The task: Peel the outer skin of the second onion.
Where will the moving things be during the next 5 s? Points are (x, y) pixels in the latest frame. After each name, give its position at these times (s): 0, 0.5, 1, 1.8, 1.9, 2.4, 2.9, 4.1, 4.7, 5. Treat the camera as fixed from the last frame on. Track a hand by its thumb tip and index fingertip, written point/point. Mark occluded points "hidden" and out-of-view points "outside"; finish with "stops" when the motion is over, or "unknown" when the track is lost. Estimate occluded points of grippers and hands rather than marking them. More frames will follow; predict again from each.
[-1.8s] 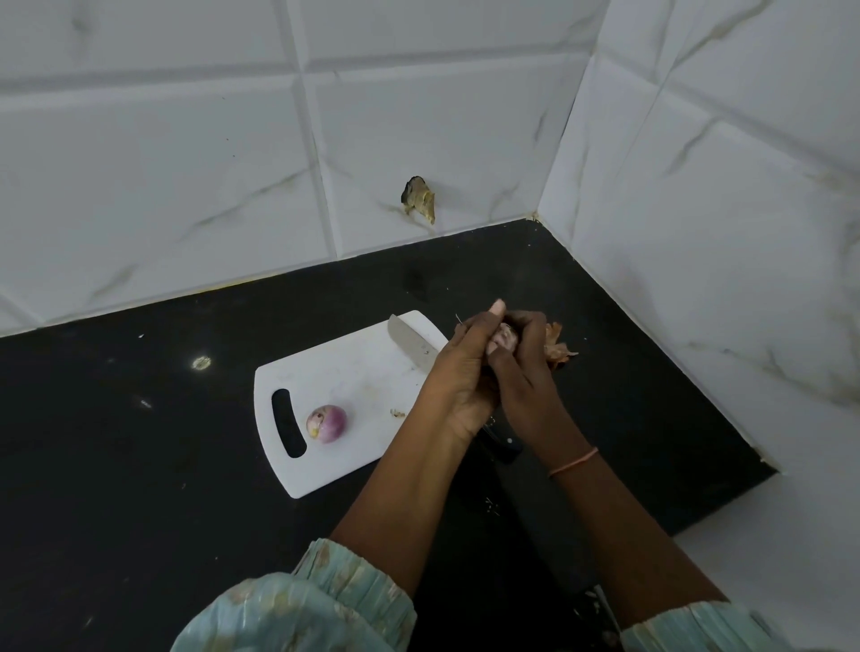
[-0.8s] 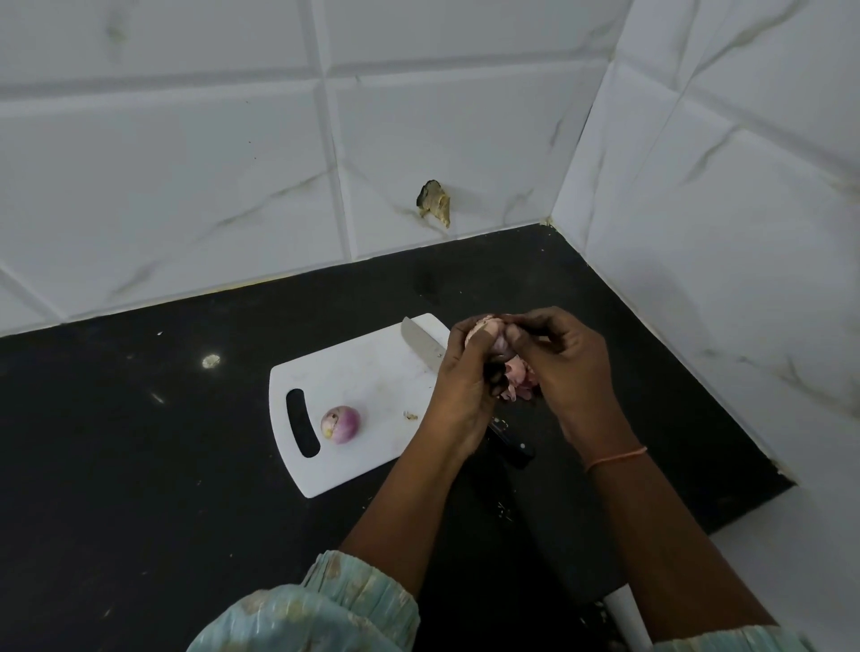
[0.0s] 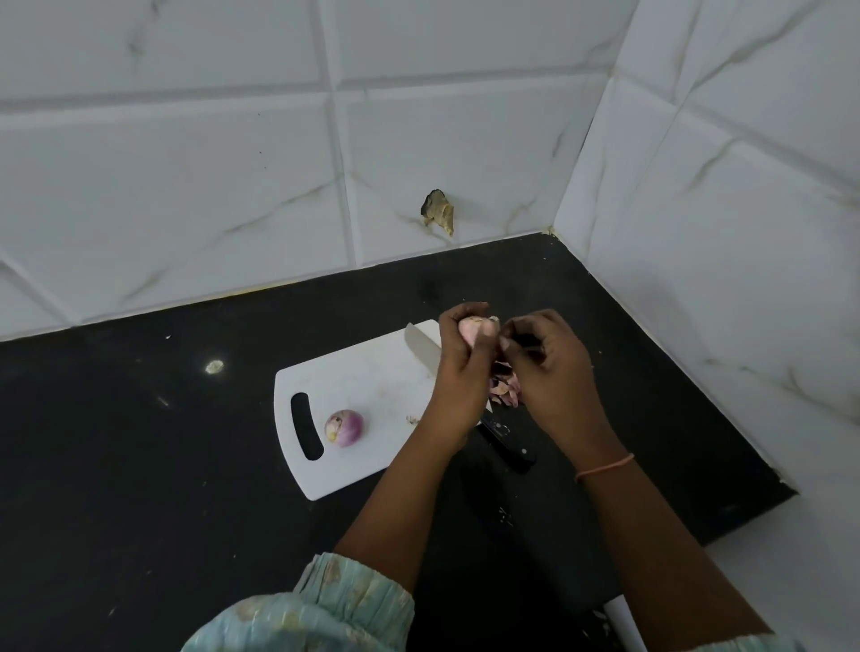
red onion: (477, 332) (509, 354) (510, 334) (499, 328) (500, 326) (504, 310) (498, 311) stops
left hand: (490, 322)/(489, 309) (491, 326)/(528, 352) (486, 322)/(510, 332) (505, 324)/(505, 304) (508, 319)/(507, 300) (523, 326)/(498, 292) (518, 330)/(495, 293) (485, 305)/(516, 314) (488, 301)/(509, 307) (483, 292)/(509, 308)
right hand: (504, 336)/(503, 334) (531, 329)/(529, 322) (558, 343)/(561, 338) (523, 326)/(522, 321) (524, 324)/(519, 319) (523, 315)/(526, 296) (527, 307)/(521, 297) (513, 321)/(514, 299) (523, 316)/(523, 306) (507, 326)/(512, 299)

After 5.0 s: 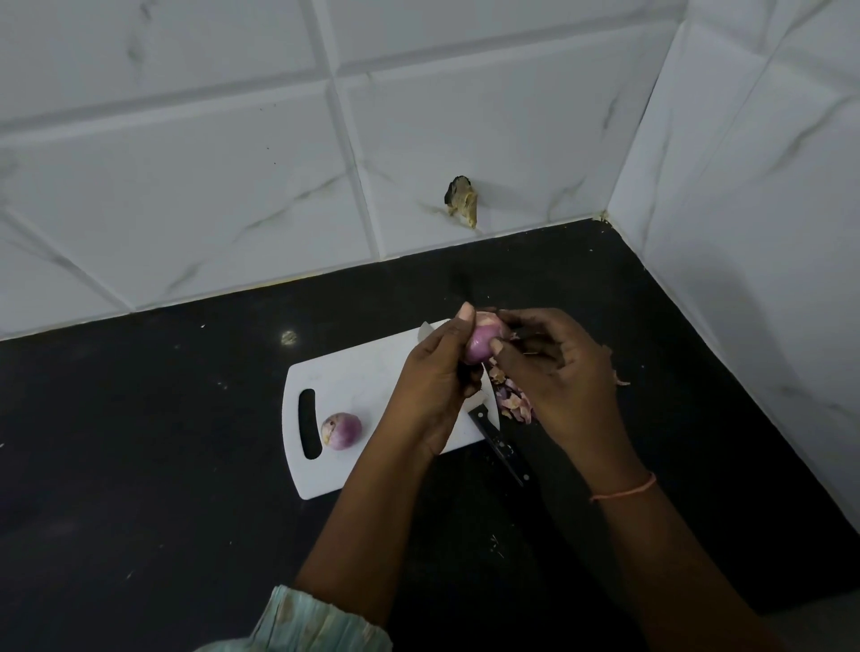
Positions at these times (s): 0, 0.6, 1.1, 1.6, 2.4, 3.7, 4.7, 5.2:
red onion: (484, 336) (480, 341) (478, 340) (478, 329) (491, 332) (479, 321) (486, 327) (470, 323)
left hand: (469, 306)/(501, 325) (467, 307)/(489, 342) (480, 334)/(487, 329) (464, 325)/(473, 315) (484, 339)/(506, 328) (476, 319)/(481, 304) (469, 304)/(483, 323) (445, 308)/(479, 315)
right hand: (494, 346)/(501, 316) (512, 335)/(508, 325) (502, 337)/(503, 328) (545, 301)/(536, 303) (538, 318)/(535, 314) (513, 322)/(511, 315) (513, 321)/(508, 311) (539, 316)/(545, 306)

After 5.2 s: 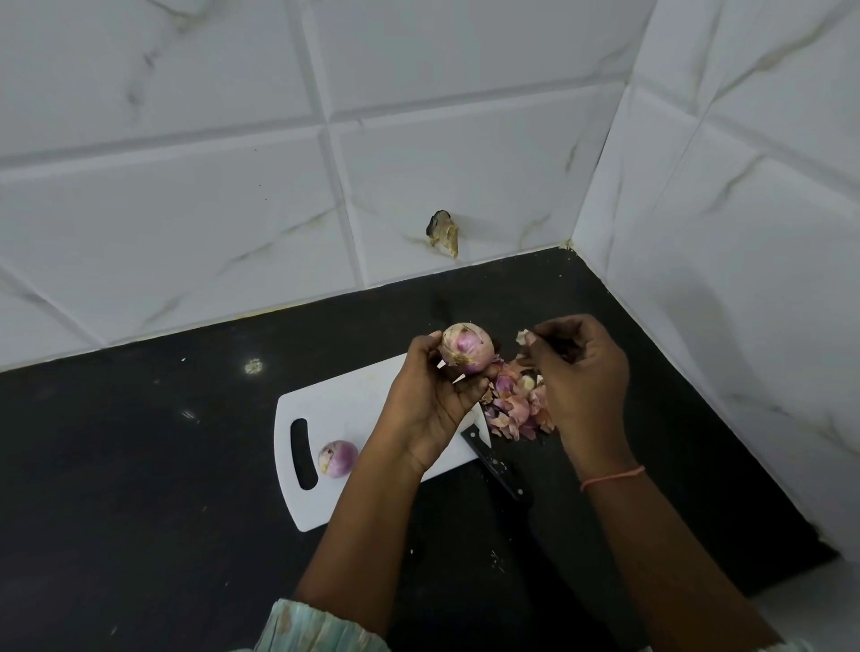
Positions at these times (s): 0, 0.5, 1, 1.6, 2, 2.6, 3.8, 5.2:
red onion: (466, 348) (477, 347) (467, 342) (469, 353) (470, 349) (457, 368) (430, 372) (431, 378)
left hand: (444, 335)/(473, 340) (457, 332)/(484, 336) (440, 324)/(481, 334) (447, 319)/(483, 344) (442, 320)/(501, 351) (432, 335)/(478, 371) (424, 350)/(446, 343) (414, 354)/(446, 362)
right hand: (530, 340)/(535, 330) (490, 352)/(496, 322) (487, 352)/(490, 326) (501, 343)/(500, 334) (486, 344)/(489, 321) (484, 352)/(481, 338) (456, 371)/(459, 367) (472, 365)/(462, 368)

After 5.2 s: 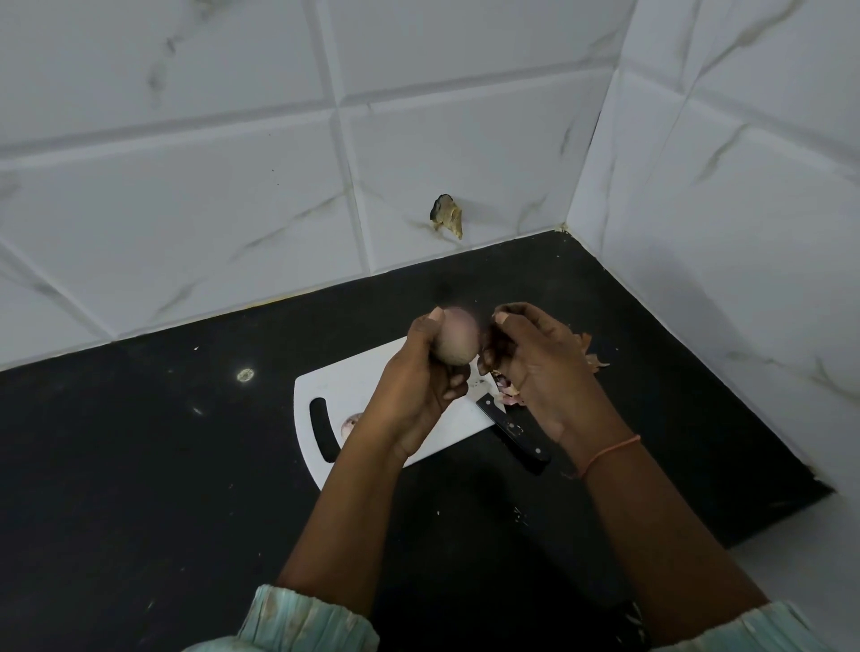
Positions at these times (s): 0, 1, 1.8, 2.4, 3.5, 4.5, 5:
red onion: (456, 336) (477, 341) (469, 347) (473, 347) (462, 339) (465, 318) (458, 328)
left hand: (440, 313)/(468, 322) (460, 324)/(482, 334) (458, 312)/(482, 316) (459, 317)/(482, 319) (446, 319)/(476, 330) (448, 303)/(470, 313) (443, 315)/(467, 326)
right hand: (495, 320)/(487, 321) (537, 348)/(541, 339) (485, 343)/(485, 335) (508, 341)/(503, 335) (540, 332)/(528, 324) (487, 309)/(481, 296) (468, 321)/(469, 311)

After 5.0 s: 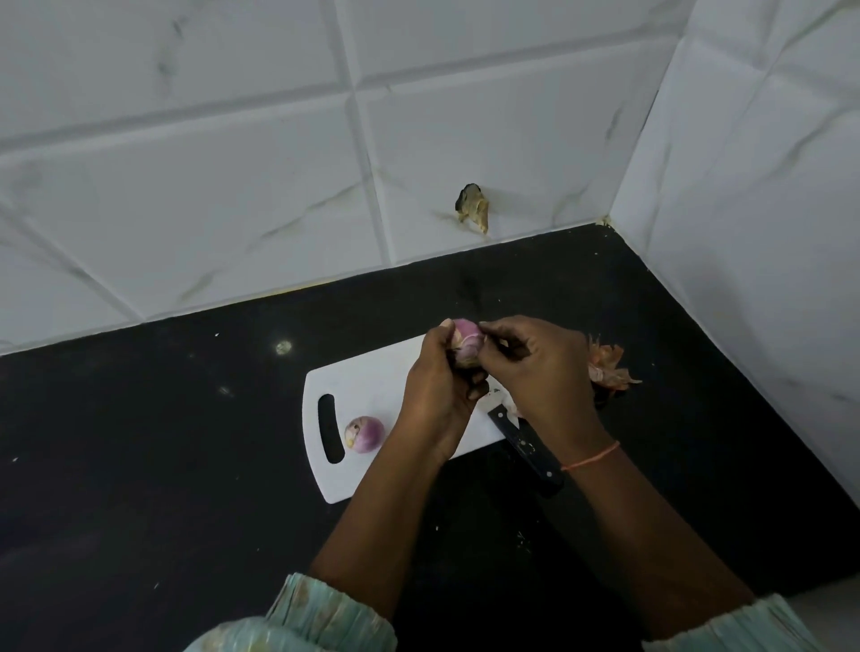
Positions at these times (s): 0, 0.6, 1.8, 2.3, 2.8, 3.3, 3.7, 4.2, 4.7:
left hand: (450, 325)/(476, 339) (448, 313)/(474, 328) (458, 329)/(478, 314) (452, 327)/(470, 311) (448, 329)/(468, 312) (452, 328)/(471, 308) (477, 325)/(477, 310) (449, 311)/(487, 324) (452, 320)/(479, 314)
right hand: (475, 336)/(478, 324) (549, 332)/(545, 324) (502, 335)/(500, 327) (505, 331)/(507, 325) (499, 332)/(503, 322) (500, 332)/(502, 319) (494, 325)/(495, 320) (528, 317)/(514, 317) (573, 327)/(570, 316)

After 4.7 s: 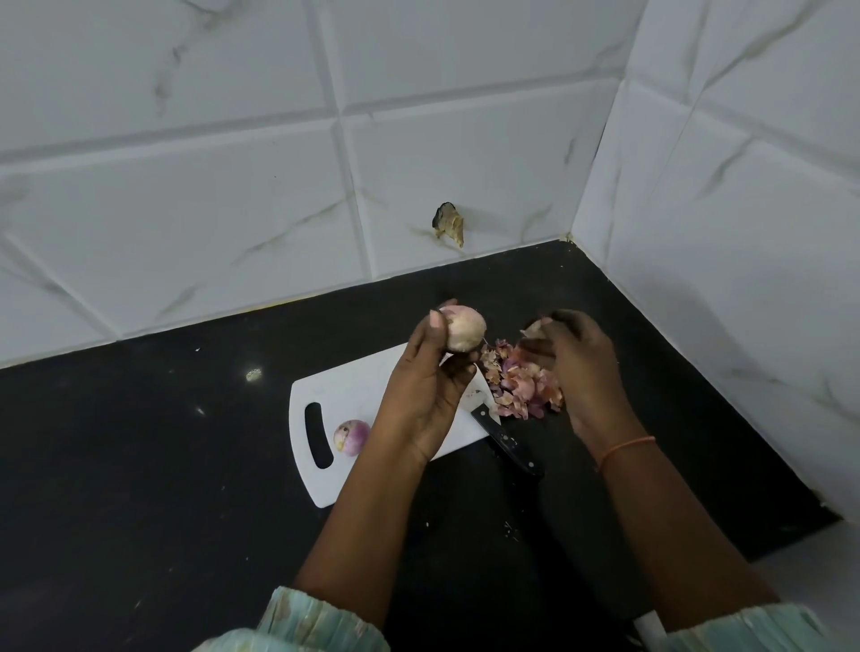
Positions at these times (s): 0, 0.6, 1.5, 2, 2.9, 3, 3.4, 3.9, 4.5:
left hand: (440, 313)/(463, 311) (483, 349)/(460, 307) (475, 341)/(456, 300) (473, 336)/(457, 296) (478, 342)/(450, 306) (468, 340)/(449, 303) (445, 334)/(468, 309) (461, 333)/(456, 311) (453, 322)/(467, 313)
right hand: (546, 322)/(543, 312) (493, 328)/(490, 311) (493, 324)/(490, 312) (477, 327)/(478, 302) (497, 311)/(498, 306) (505, 308)/(501, 302) (516, 305)/(509, 307) (482, 334)/(481, 309) (481, 324)/(478, 322)

